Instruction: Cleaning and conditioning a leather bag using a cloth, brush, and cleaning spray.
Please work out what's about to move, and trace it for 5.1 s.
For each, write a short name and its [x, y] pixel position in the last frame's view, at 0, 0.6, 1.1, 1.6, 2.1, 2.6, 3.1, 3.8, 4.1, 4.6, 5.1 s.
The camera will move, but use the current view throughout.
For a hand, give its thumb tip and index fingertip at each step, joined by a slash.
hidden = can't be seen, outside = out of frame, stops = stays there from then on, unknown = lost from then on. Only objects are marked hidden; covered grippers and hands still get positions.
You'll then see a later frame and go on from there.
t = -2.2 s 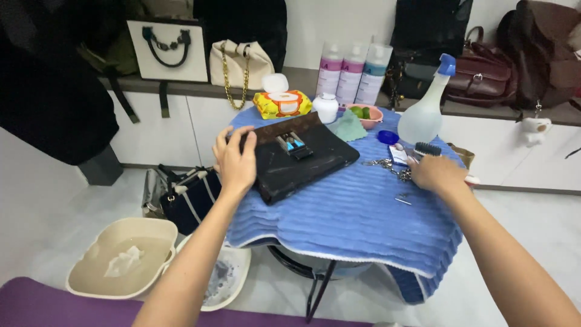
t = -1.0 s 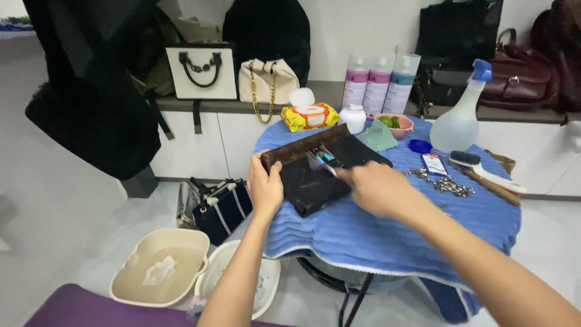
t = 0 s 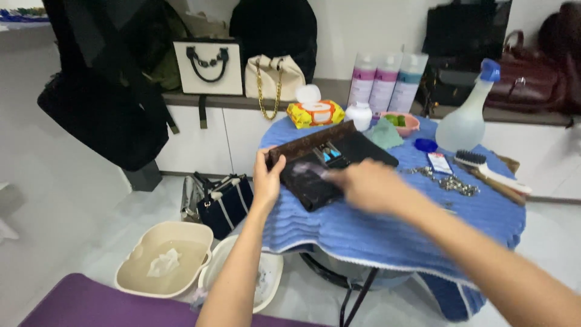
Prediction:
pink and white toothbrush: [325, 174] [319, 172] [321, 180] [323, 181] [344, 177] [354, 180] [340, 195] [340, 189] [349, 192] [349, 205] [345, 202]
right hand: [336, 186]/[328, 186] [336, 181]/[322, 176] [344, 189]/[325, 181] [345, 196]/[325, 187] [365, 193]/[347, 186] [383, 200]/[364, 188] [370, 220]/[351, 204] [365, 204]/[347, 191] [373, 211]/[357, 196] [379, 231]/[362, 222] [366, 226]/[354, 222]

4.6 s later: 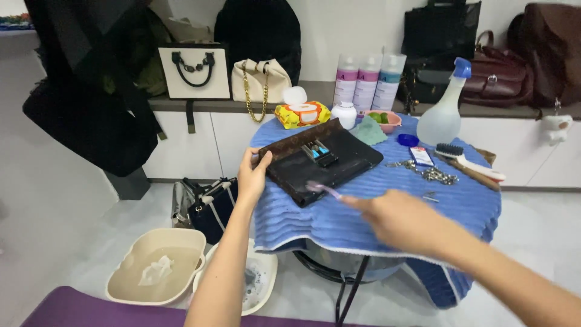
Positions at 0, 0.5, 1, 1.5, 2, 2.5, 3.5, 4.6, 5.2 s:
pink and white toothbrush: [339, 196] [334, 194] [368, 178] [360, 186] [377, 166] [358, 148] [350, 175] [397, 167] [395, 163]
left hand: [272, 151]/[268, 153] [272, 152]/[268, 152] [270, 154]/[266, 153] [295, 143]/[283, 132] [332, 153]/[322, 153] [323, 152]/[318, 152] [322, 155]/[317, 158] [328, 151]/[320, 156] [330, 149]/[321, 156]
right hand: [367, 218]/[351, 212] [355, 214]/[344, 212] [391, 199]/[374, 188] [378, 208]/[362, 197] [391, 165]/[388, 169] [366, 145]/[361, 144] [367, 176]/[363, 179] [410, 173]/[415, 184] [406, 166]/[408, 178]

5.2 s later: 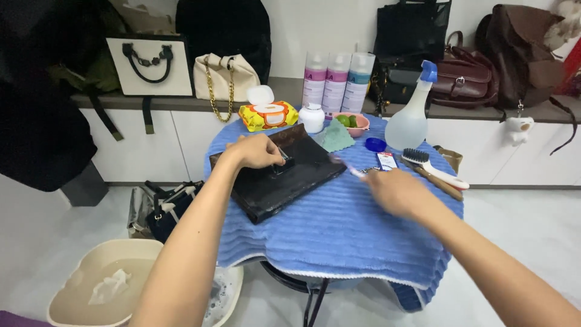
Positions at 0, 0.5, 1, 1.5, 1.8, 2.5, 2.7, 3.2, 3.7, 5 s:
pink and white toothbrush: [359, 174] [352, 174] [337, 169] [343, 168] [320, 165] [322, 161] [335, 161] [323, 159] [305, 164] [343, 155]
left hand: [289, 159]/[280, 166] [286, 161]/[280, 166] [286, 163]/[278, 168] [287, 164]/[277, 168] [289, 164]/[278, 169] [288, 165]/[279, 170] [287, 165]/[278, 170] [286, 164]/[277, 169] [290, 177]/[281, 174] [285, 178]/[280, 169]
right hand: [369, 178]/[373, 189] [366, 182]/[371, 192] [345, 172]/[350, 182] [354, 171]/[358, 179] [325, 166]/[332, 176] [324, 163]/[332, 171] [340, 165]/[349, 171] [324, 163]/[333, 171] [307, 165]/[314, 177] [343, 158]/[350, 164]

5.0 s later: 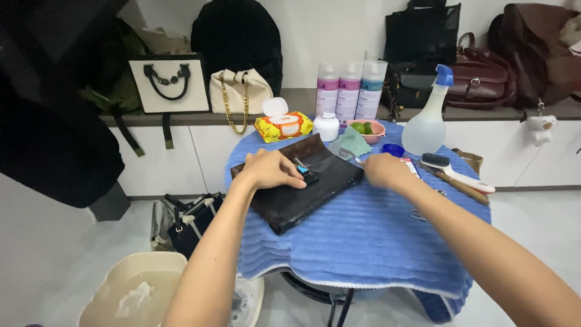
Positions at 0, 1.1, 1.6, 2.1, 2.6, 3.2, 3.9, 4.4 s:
pink and white toothbrush: [361, 162] [323, 180] [320, 175] [327, 181] [332, 190] [319, 179] [321, 194] [335, 192]
left hand: [306, 187]/[300, 178] [302, 187]/[292, 167] [303, 190]/[292, 156] [312, 189]/[292, 158] [307, 191]/[288, 159] stops
right hand: [362, 165]/[368, 171] [329, 182]/[336, 191] [327, 177]/[335, 185] [335, 187]/[343, 194] [343, 196]/[354, 204] [327, 184]/[340, 193] [341, 204]/[344, 205] [347, 198]/[358, 205]

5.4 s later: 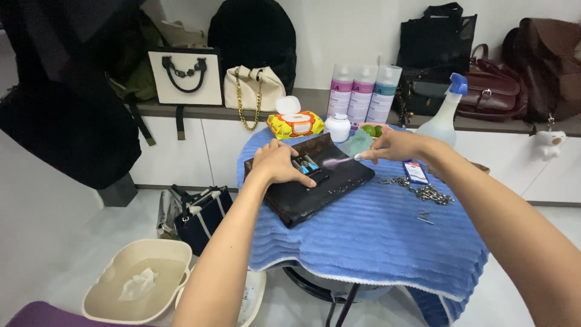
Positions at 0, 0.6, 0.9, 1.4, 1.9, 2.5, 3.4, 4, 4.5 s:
pink and white toothbrush: [355, 157] [330, 172] [336, 164] [352, 168] [347, 173] [348, 179] [362, 171] [361, 167] [363, 166]
left hand: [314, 184]/[296, 156] [314, 191]/[295, 159] [314, 187]/[296, 156] [317, 188]/[296, 157] [313, 187]/[297, 156] [304, 184]/[296, 156] [324, 173]/[295, 157] [320, 180]/[299, 155] [317, 180]/[299, 155]
right hand: [353, 156]/[365, 167] [329, 169]/[354, 171] [340, 163]/[367, 164] [355, 165]/[383, 172] [348, 173]/[382, 179] [353, 181]/[382, 190] [369, 171]/[365, 174] [367, 165]/[374, 175] [369, 164]/[371, 172]

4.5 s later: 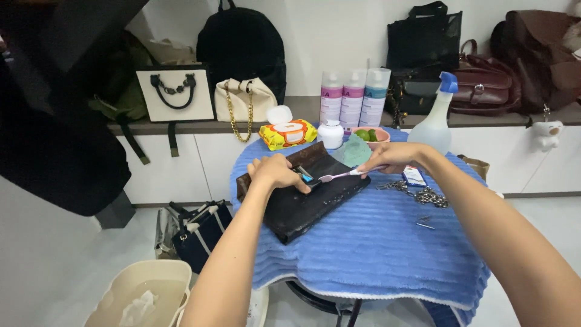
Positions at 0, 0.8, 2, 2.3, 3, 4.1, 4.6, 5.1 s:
pink and white toothbrush: [354, 173] [346, 169] [272, 197] [256, 198] [264, 199] [271, 199] [283, 194] [293, 196]
left hand: [309, 191]/[290, 166] [283, 147]/[284, 144] [273, 194]/[275, 194] [272, 206]/[279, 197] [270, 208]/[271, 197] [257, 193]/[257, 216] [277, 190]/[269, 218] [290, 195]/[280, 217]
right hand: [360, 170]/[363, 178] [353, 181]/[347, 167] [323, 184]/[320, 181] [321, 182]/[318, 181] [320, 182]/[317, 182] [320, 183]/[316, 177] [317, 186]/[316, 173] [320, 189]/[318, 176]

